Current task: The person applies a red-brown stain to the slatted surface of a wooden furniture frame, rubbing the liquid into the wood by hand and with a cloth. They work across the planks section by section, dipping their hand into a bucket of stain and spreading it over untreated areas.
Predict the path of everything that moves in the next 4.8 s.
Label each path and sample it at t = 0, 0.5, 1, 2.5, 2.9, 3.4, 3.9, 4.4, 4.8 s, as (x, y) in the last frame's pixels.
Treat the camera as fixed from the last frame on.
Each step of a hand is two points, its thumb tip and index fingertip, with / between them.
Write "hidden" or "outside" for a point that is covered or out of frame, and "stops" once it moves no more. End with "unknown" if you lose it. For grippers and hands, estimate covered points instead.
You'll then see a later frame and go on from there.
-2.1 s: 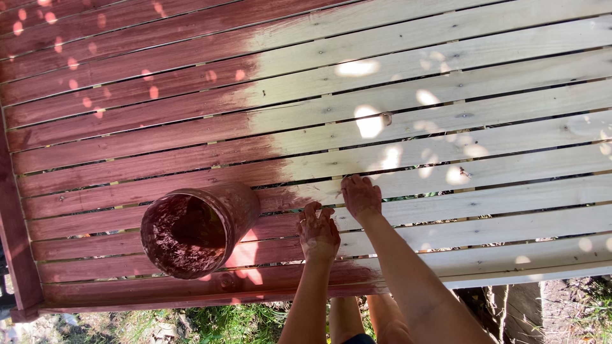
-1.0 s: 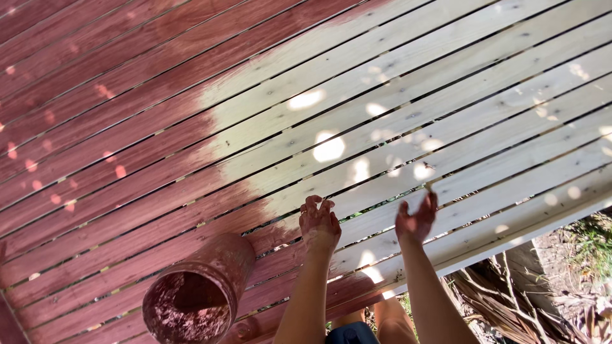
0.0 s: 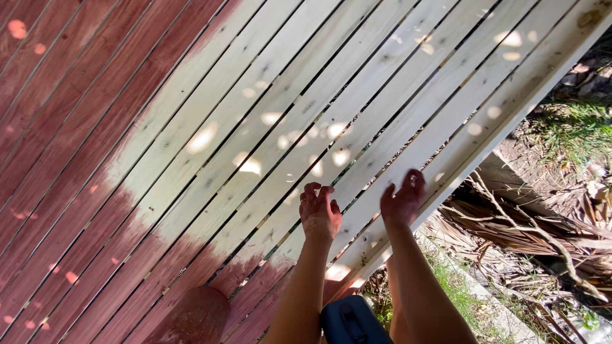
left hand: (333, 205)/(330, 192) (372, 210)/(371, 197) (397, 162)/(395, 147) (350, 65)/(322, 49) (331, 89)/(306, 69) (275, 110)/(242, 101) (283, 208)/(268, 194) (293, 193)/(273, 192) (317, 201)/(296, 195)
right hand: (390, 180)/(414, 162) (418, 202)/(416, 198) (449, 132)/(456, 120) (372, 55)/(360, 16) (361, 54)/(358, 18) (414, 67)/(405, 39) (398, 134)/(369, 111) (302, 128)/(296, 122) (302, 150)/(280, 138)

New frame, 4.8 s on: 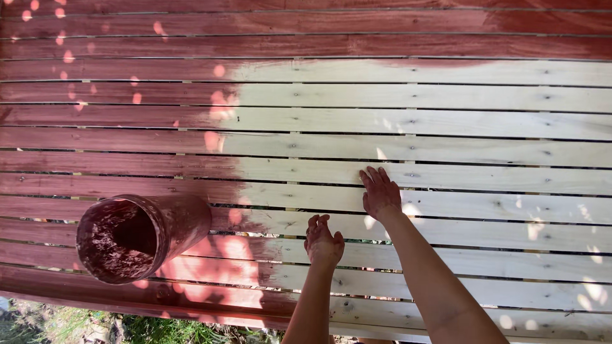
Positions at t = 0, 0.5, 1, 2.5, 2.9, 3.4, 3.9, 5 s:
left hand: (336, 237)/(326, 217) (338, 233)/(333, 213) (356, 236)/(352, 217) (372, 241)/(369, 222) (373, 243)/(371, 225) (374, 246)/(372, 228) (379, 243)/(378, 225) (431, 276)/(438, 261)
right hand: (367, 194)/(361, 170) (404, 210)/(419, 182) (429, 207)/(436, 191) (412, 244)/(412, 221) (393, 246)/(386, 229) (403, 239)/(418, 211) (414, 238)/(431, 215) (480, 293)/(513, 289)

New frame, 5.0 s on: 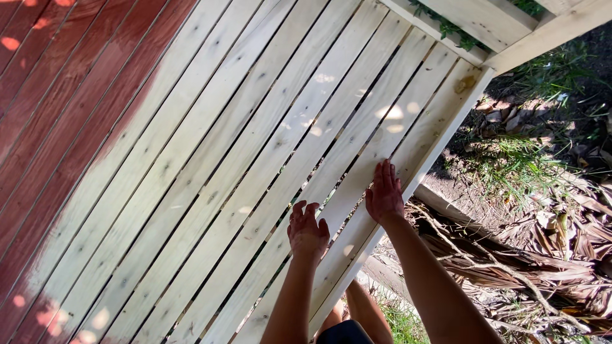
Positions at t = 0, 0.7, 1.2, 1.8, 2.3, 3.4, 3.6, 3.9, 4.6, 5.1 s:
left hand: (323, 223)/(317, 206) (370, 175)/(371, 147) (366, 162)/(373, 138) (366, 162)/(373, 137) (364, 165)/(371, 139) (365, 166)/(370, 142) (365, 166)/(371, 141) (364, 166)/(369, 141) (364, 169)/(360, 139) (364, 167)/(360, 138)
right hand: (366, 187)/(379, 159) (403, 154)/(414, 131) (394, 164)/(401, 145) (401, 151)/(414, 152) (402, 163)/(408, 153) (408, 160)/(417, 143) (390, 161)/(411, 139) (402, 138)/(430, 117) (376, 162)/(394, 141) (387, 175)/(416, 156)

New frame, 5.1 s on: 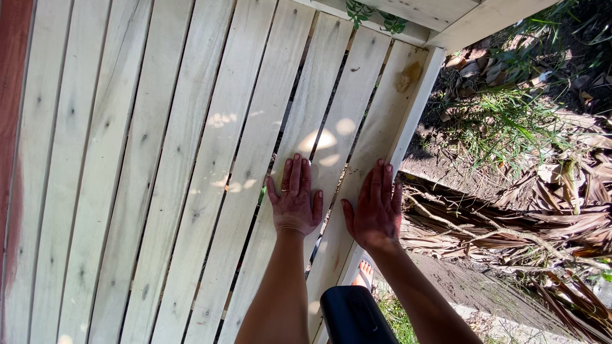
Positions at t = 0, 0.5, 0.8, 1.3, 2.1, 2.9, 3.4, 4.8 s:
yellow-brown dried leaf: (408, 77) (408, 77) (408, 77) (408, 77) (480, 89) hidden hidden hidden
left hand: (318, 193)/(304, 160) (318, 194)/(303, 161) (320, 193)/(304, 159) (319, 194)/(304, 160) (317, 194)/(303, 161) (318, 194)/(304, 161) (319, 192)/(304, 159) (285, 292)/(251, 286)
right hand: (344, 201)/(372, 169) (327, 203)/(349, 169) (328, 202)/(348, 167) (338, 189)/(344, 157) (466, 110)/(470, 95) (396, 138)/(396, 133) (436, 133)/(438, 134) (298, 252)/(296, 211)

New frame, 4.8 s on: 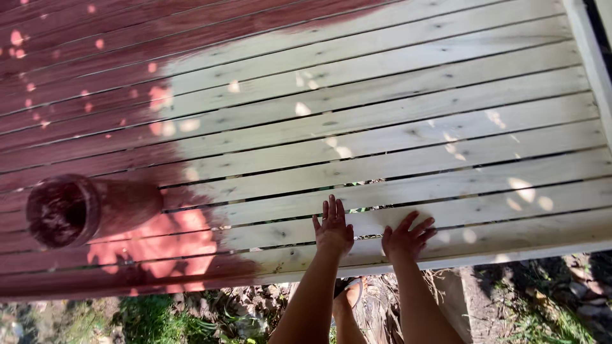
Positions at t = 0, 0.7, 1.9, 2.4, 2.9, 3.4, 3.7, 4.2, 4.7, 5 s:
left hand: (349, 229)/(336, 200) (268, 235)/(251, 219) (270, 257)/(269, 248) (291, 261)/(289, 252) (294, 262)/(292, 252) (292, 259)/(290, 249) (292, 253)/(290, 244) (193, 219)/(183, 208) (127, 206)/(111, 197) (155, 206)/(158, 204)
right hand: (385, 223)/(420, 205) (297, 228)/(293, 218) (302, 257)/(302, 256) (313, 265)/(307, 258) (321, 245)/(314, 239) (328, 236)/(327, 233) (323, 264)/(317, 248) (219, 201)/(212, 191) (113, 183)/(91, 174) (148, 189)/(135, 168)

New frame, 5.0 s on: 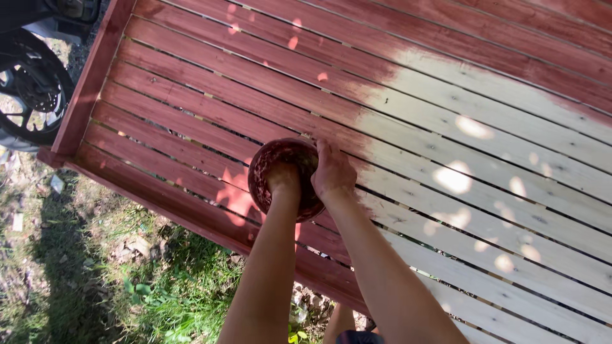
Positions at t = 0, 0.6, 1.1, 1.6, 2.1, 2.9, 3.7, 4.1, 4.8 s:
left hand: (292, 173)/(290, 169) (322, 183)/(317, 164) (310, 195)/(305, 180) (308, 193)/(303, 182) (309, 187)/(304, 176) (283, 171)/(276, 155) (279, 150)/(266, 156) (270, 149)/(291, 142) (273, 156)/(282, 159)
right hand: (322, 169)/(321, 141) (317, 168)/(321, 152) (383, 127)/(383, 105) (388, 139)/(381, 111) (393, 141)/(387, 120) (319, 160)/(313, 145) (284, 152)/(291, 153) (280, 159)/(287, 151) (282, 168)/(290, 165)

